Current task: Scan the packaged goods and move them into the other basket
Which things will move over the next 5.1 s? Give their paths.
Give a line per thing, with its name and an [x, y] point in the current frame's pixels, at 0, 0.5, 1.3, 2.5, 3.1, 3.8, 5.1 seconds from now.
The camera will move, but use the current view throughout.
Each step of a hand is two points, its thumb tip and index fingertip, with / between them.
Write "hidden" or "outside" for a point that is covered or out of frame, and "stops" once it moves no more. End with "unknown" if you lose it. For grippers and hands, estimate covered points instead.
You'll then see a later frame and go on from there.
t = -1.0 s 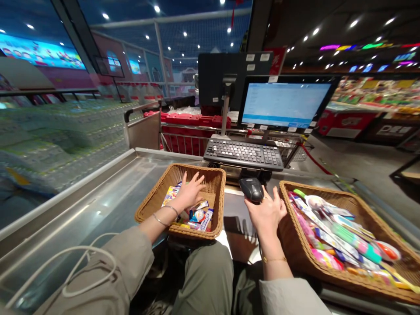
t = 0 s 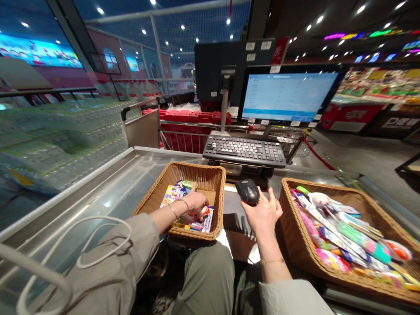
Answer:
black handheld barcode scanner: [247, 192] [247, 192] [247, 191] [234, 193] [228, 196] [227, 197] [251, 192]
white and orange egg-shaped candy: hidden [202, 204] [195, 201] [215, 176] [217, 176] [216, 176] [232, 178]
right hand: [244, 198]/[251, 191] [245, 198]/[251, 192] [244, 198]/[249, 193] [233, 201]/[236, 198] [229, 201]/[232, 201] [230, 203]/[230, 202] [251, 202]/[255, 195]

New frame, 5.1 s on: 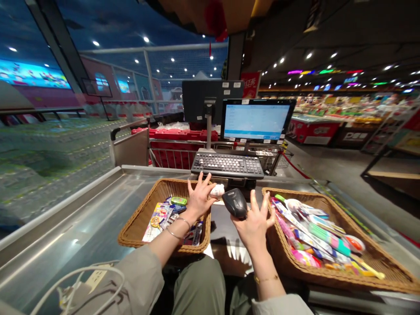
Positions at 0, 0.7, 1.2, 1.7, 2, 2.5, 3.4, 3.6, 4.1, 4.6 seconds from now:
black handheld barcode scanner: [235, 203] [286, 205] [339, 218] [366, 233] [364, 233] [312, 216] [245, 195] [237, 197] [234, 201] [235, 202]
white and orange egg-shaped candy: [217, 191] [256, 191] [292, 205] [307, 234] [313, 241] [315, 249] stops
left hand: [215, 197]/[216, 186] [256, 198]/[254, 186] [291, 211]/[288, 199] [305, 246]/[306, 228] [305, 249]/[305, 224] [283, 224]/[280, 198] [196, 206]/[198, 190] [188, 211]/[193, 196] [168, 236]/[175, 231] [170, 230]/[174, 231]
right hand: [235, 212]/[238, 205] [280, 210]/[297, 202] [328, 222]/[352, 222] [350, 233]/[370, 235] [349, 233]/[368, 236] unknown

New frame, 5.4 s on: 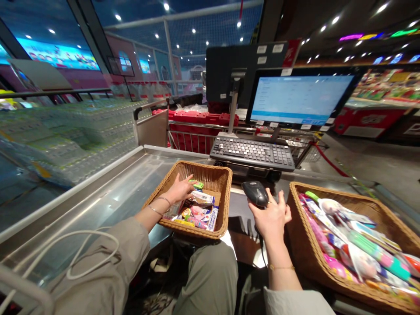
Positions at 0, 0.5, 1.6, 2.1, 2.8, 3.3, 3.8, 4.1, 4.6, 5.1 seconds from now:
black handheld barcode scanner: [255, 193] [252, 193] [246, 194] [245, 195] [244, 195] [243, 196] [258, 195] [284, 199] [338, 213] [403, 234]
white marker with blue cap: [202, 198] [210, 182] [229, 176] [230, 176] [230, 177] [234, 176] [237, 175] [257, 177] [297, 187] [325, 199]
left hand: [193, 196]/[195, 194] [200, 184]/[202, 180] [218, 179]/[219, 173] stops
right hand: [252, 200]/[260, 192] [250, 198]/[259, 190] [245, 201]/[248, 198] [244, 203]/[247, 198] [244, 204]/[245, 197] [244, 204]/[245, 197] [257, 203]/[261, 196] [279, 206]/[290, 196] [325, 215]/[356, 211] [387, 235]/outside

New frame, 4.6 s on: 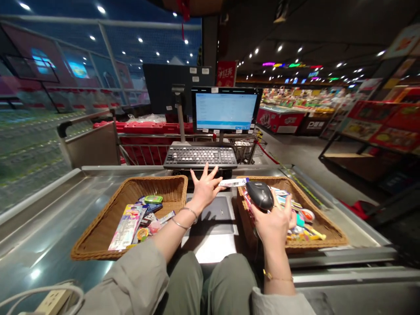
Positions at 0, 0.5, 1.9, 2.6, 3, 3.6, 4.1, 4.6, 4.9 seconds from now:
black handheld barcode scanner: [260, 195] [293, 199] [278, 193] [215, 185] [209, 188] [211, 191] stops
white marker with blue cap: [234, 182] [254, 187] hidden [269, 200] stops
slim brown snack packet: hidden hidden hidden hidden hidden hidden [164, 209] [161, 214] [158, 216]
left hand: [222, 186]/[223, 180] [245, 190]/[245, 186] [241, 200]/[240, 186] [167, 198]/[170, 192] [151, 217]/[157, 211] [151, 219]/[154, 223] [165, 212]/[166, 207] [163, 217]/[163, 210] [155, 217]/[157, 212]
right hand: [252, 199]/[269, 191] [285, 203]/[305, 199] [269, 198]/[284, 191] [210, 191]/[222, 181] [205, 194]/[215, 185] [208, 197]/[218, 186] stops

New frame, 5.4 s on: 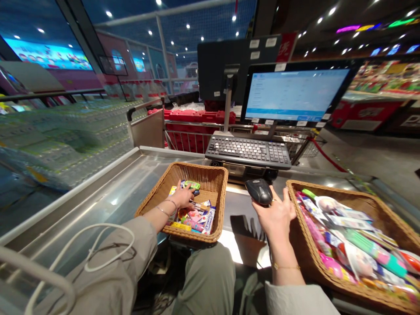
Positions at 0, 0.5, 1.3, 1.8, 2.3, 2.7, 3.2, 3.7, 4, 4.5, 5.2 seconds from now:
slim brown snack packet: [199, 207] [201, 208] [200, 209] [200, 206] [201, 206] [203, 201] [204, 199] [206, 195] [203, 190] [214, 182] [222, 188]
left hand: [195, 209]/[193, 203] [198, 209]/[196, 206] [195, 212]/[195, 205] [195, 207]/[192, 202] [203, 210]/[194, 209] [196, 202]/[199, 197] [200, 199]/[200, 198] [200, 195]/[200, 196] [197, 185]/[200, 187] [203, 184]/[208, 182] [209, 194]/[216, 188]

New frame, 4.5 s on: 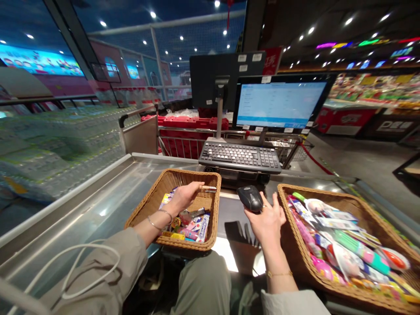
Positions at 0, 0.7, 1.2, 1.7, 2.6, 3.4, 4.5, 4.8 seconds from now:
black handheld barcode scanner: [250, 199] [252, 198] [251, 197] [257, 196] [268, 198] [261, 196] [253, 200] [254, 199]
slim brown snack packet: [208, 188] [215, 195] [218, 196] [225, 230] hidden [233, 184] stops
left hand: [196, 190]/[202, 188] [203, 201]/[210, 195] [215, 208]/[219, 195] [226, 211]/[231, 198] [239, 219]/[242, 220] [224, 185]/[229, 181] [222, 184]/[224, 178] [222, 183]/[225, 178]
right hand: [247, 206]/[252, 198] [249, 206]/[259, 196] [248, 207]/[256, 196] [253, 204]/[261, 195] [262, 206]/[268, 198] [258, 206]/[263, 199] [253, 210]/[254, 206] [253, 210]/[253, 206]

